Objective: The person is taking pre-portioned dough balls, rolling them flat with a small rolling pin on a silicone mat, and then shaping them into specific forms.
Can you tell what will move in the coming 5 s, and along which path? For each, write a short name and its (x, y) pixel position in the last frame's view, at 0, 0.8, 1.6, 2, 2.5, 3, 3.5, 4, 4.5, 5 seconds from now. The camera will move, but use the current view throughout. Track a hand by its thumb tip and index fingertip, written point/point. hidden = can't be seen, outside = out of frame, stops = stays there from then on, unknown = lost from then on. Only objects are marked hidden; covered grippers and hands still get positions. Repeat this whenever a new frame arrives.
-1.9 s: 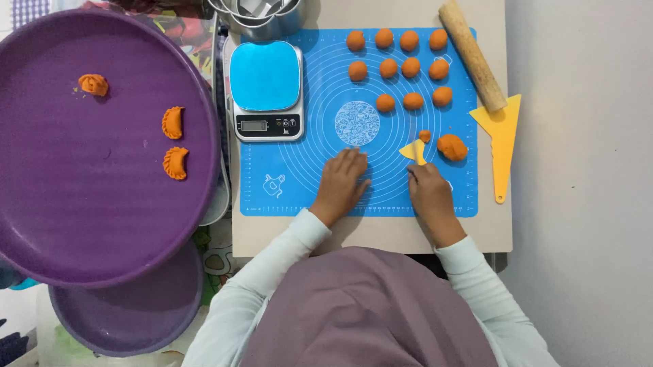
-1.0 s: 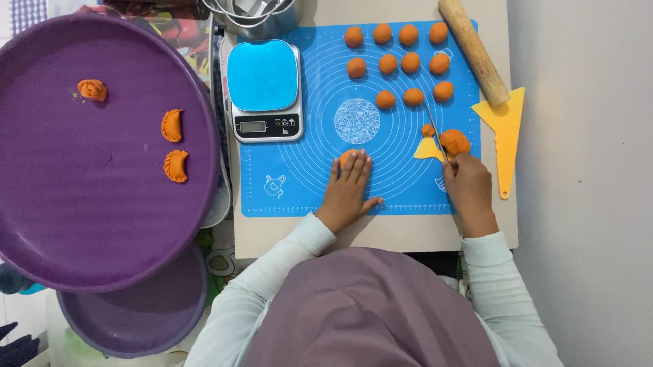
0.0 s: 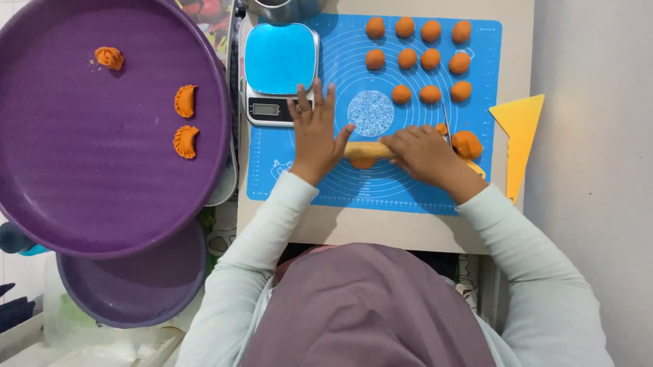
wooden rolling pin: (371, 150) (365, 150) (365, 167) (367, 143) (368, 142) (373, 173) (467, 164) (425, 162) (374, 175) (372, 157)
left hand: (356, 125)/(332, 84) (356, 123)/(327, 86) (348, 155)/(335, 123) (360, 116)/(338, 77) (361, 111)/(337, 72) (345, 132)/(342, 127) (369, 146)/(366, 145) (339, 171)/(335, 149) (353, 157)/(343, 128) (359, 131)/(341, 94)
right hand: (390, 159)/(382, 140) (382, 142)/(390, 109) (386, 160)/(399, 134) (388, 122)/(402, 86) (393, 120)/(403, 76) (388, 180)/(395, 165) (454, 191)/(477, 180) (428, 187)/(448, 174) (387, 182)/(394, 167) (391, 145)/(403, 115)

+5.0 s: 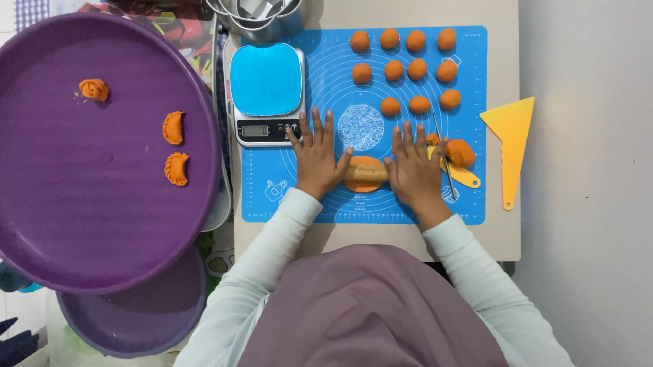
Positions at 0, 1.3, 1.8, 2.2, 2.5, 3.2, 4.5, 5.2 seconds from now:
wooden rolling pin: (365, 174) (364, 188) (365, 169) (365, 156) (362, 179) (446, 173) (355, 184) (350, 161)
flattened orange dough piece: (364, 174) (362, 172) (363, 174) (363, 174) (362, 173) (368, 175) (352, 175) (350, 172)
left hand: (351, 147)/(330, 112) (352, 198)/(333, 159) (355, 152)/(329, 113) (355, 128)/(330, 90) (350, 183)/(327, 143) (373, 160)/(383, 148) (328, 168)/(306, 142) (338, 133)/(305, 99)
right hand: (384, 159)/(394, 127) (383, 189)/(397, 157) (383, 146)/(397, 115) (382, 126)/(398, 93) (381, 177)/(386, 147) (450, 207)/(469, 189) (372, 188)/(371, 170) (363, 140)/(370, 107)

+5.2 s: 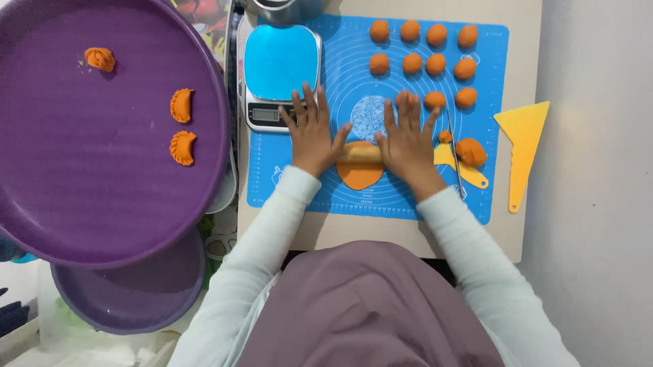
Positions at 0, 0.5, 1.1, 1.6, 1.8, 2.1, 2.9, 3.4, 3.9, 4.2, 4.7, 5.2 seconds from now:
wooden rolling pin: (361, 154) (357, 169) (350, 170) (362, 175) (361, 168) (365, 149) (359, 190) (446, 177) (436, 175) (417, 170) (361, 184) (357, 171)
flattened orange dough piece: (360, 165) (359, 165) (359, 167) (361, 166) (360, 166) (361, 167) (361, 167) (361, 167) (374, 185) (358, 176) (358, 169) (356, 164)
left hand: (351, 124)/(321, 87) (352, 167)/(327, 129) (326, 152)/(293, 115) (358, 180)/(335, 139) (359, 163)/(337, 118) (365, 124)/(341, 79) (336, 186)/(331, 160) (364, 150)/(364, 141) (363, 178)/(364, 171) (326, 174)/(307, 143) (340, 168)/(325, 142) (347, 152)/(326, 118)
right hand: (376, 133)/(385, 100) (370, 166)/(381, 132) (371, 167)/(378, 139) (372, 182)/(386, 150) (378, 162)/(389, 132) (384, 123)/(394, 90) (380, 193)/(374, 179) (452, 207)/(469, 190) (448, 202)/(463, 185) (432, 197)/(442, 177) (381, 192)/(377, 173) (373, 168)/(383, 141)

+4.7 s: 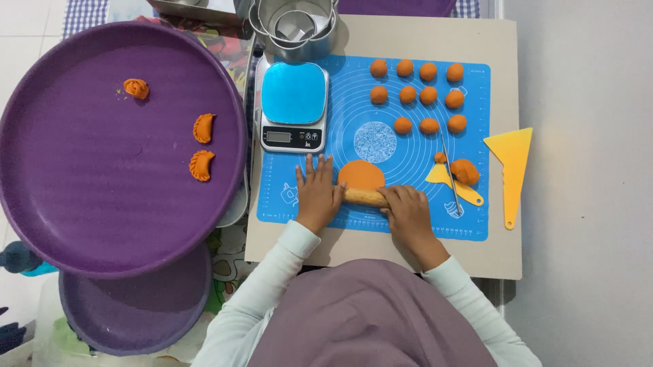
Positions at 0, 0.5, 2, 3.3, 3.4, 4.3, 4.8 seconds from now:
wooden rolling pin: (364, 198) (361, 186) (358, 194) (358, 188) (359, 197) (362, 178) (361, 181)
left hand: (345, 182)/(331, 159) (352, 168)/(332, 137) (358, 204)/(330, 163) (362, 203)/(335, 156) (359, 220)/(334, 172) (364, 186)/(340, 135) (362, 189)/(336, 144)
right hand: (383, 207)/(379, 190) (375, 183)/(383, 159) (373, 196)/(383, 169) (369, 187)/(384, 157) (368, 204)/(383, 174) (372, 167)/(385, 138) (370, 175)/(380, 146)

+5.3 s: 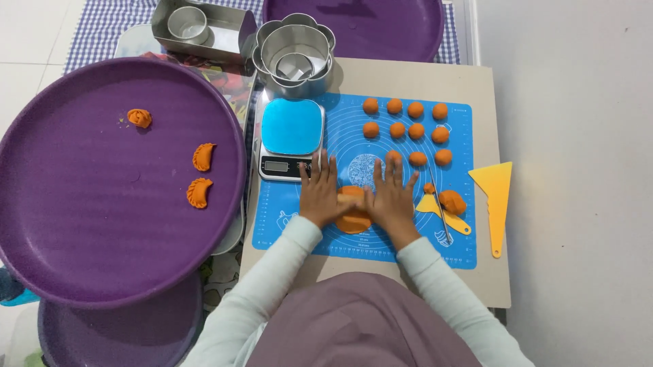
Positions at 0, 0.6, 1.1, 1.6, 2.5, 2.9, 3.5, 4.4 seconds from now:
wooden rolling pin: (356, 202) (363, 235) (431, 234) (422, 229) (365, 220) (361, 219) (359, 197) (358, 230)
flattened orange dough piece: (352, 210) (354, 210) (355, 211) (360, 224) (358, 213) stops
left hand: (361, 205)/(334, 156) (338, 230)/(335, 213) (351, 196)/(359, 182) (370, 225)/(364, 222) (319, 234)/(294, 212) (350, 210)/(339, 183) (362, 176)/(341, 140) (359, 261)/(334, 208)
right hand: (365, 188)/(376, 160) (370, 243)/(364, 227) (445, 261)/(451, 234) (437, 253)/(442, 229) (376, 233)/(368, 213) (369, 225)/(370, 207) (371, 177)/(382, 151) (368, 241)/(383, 211)

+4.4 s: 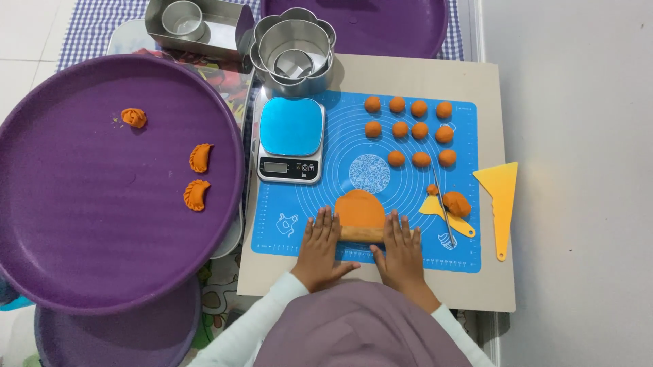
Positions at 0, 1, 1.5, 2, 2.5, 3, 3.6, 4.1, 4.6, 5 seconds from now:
wooden rolling pin: (361, 236) (362, 222) (362, 230) (365, 206) (368, 236) (471, 143) (470, 133) (459, 210) (448, 224) (449, 222)
flattened orange dough piece: (359, 214) (361, 215) (361, 215) (362, 218) (361, 216) (359, 217) (359, 217) (363, 216) (366, 226) (379, 233)
left hand: (362, 268)/(337, 214) (369, 241)/(340, 192) (364, 254)/(342, 203) (370, 192)/(339, 150) (350, 253)/(335, 215) (314, 228)/(292, 199) (319, 225)/(303, 202) (363, 204)/(364, 190) (367, 214)/(367, 209) (375, 222)/(375, 213)
right hand: (371, 247)/(387, 217) (370, 220)/(384, 194) (370, 236)/(384, 207) (371, 188)/(389, 158) (374, 247)/(373, 226) (469, 171)/(485, 146) (464, 153)/(480, 131) (431, 230)/(448, 213) (419, 244)/(431, 231) (421, 244)/(435, 228)

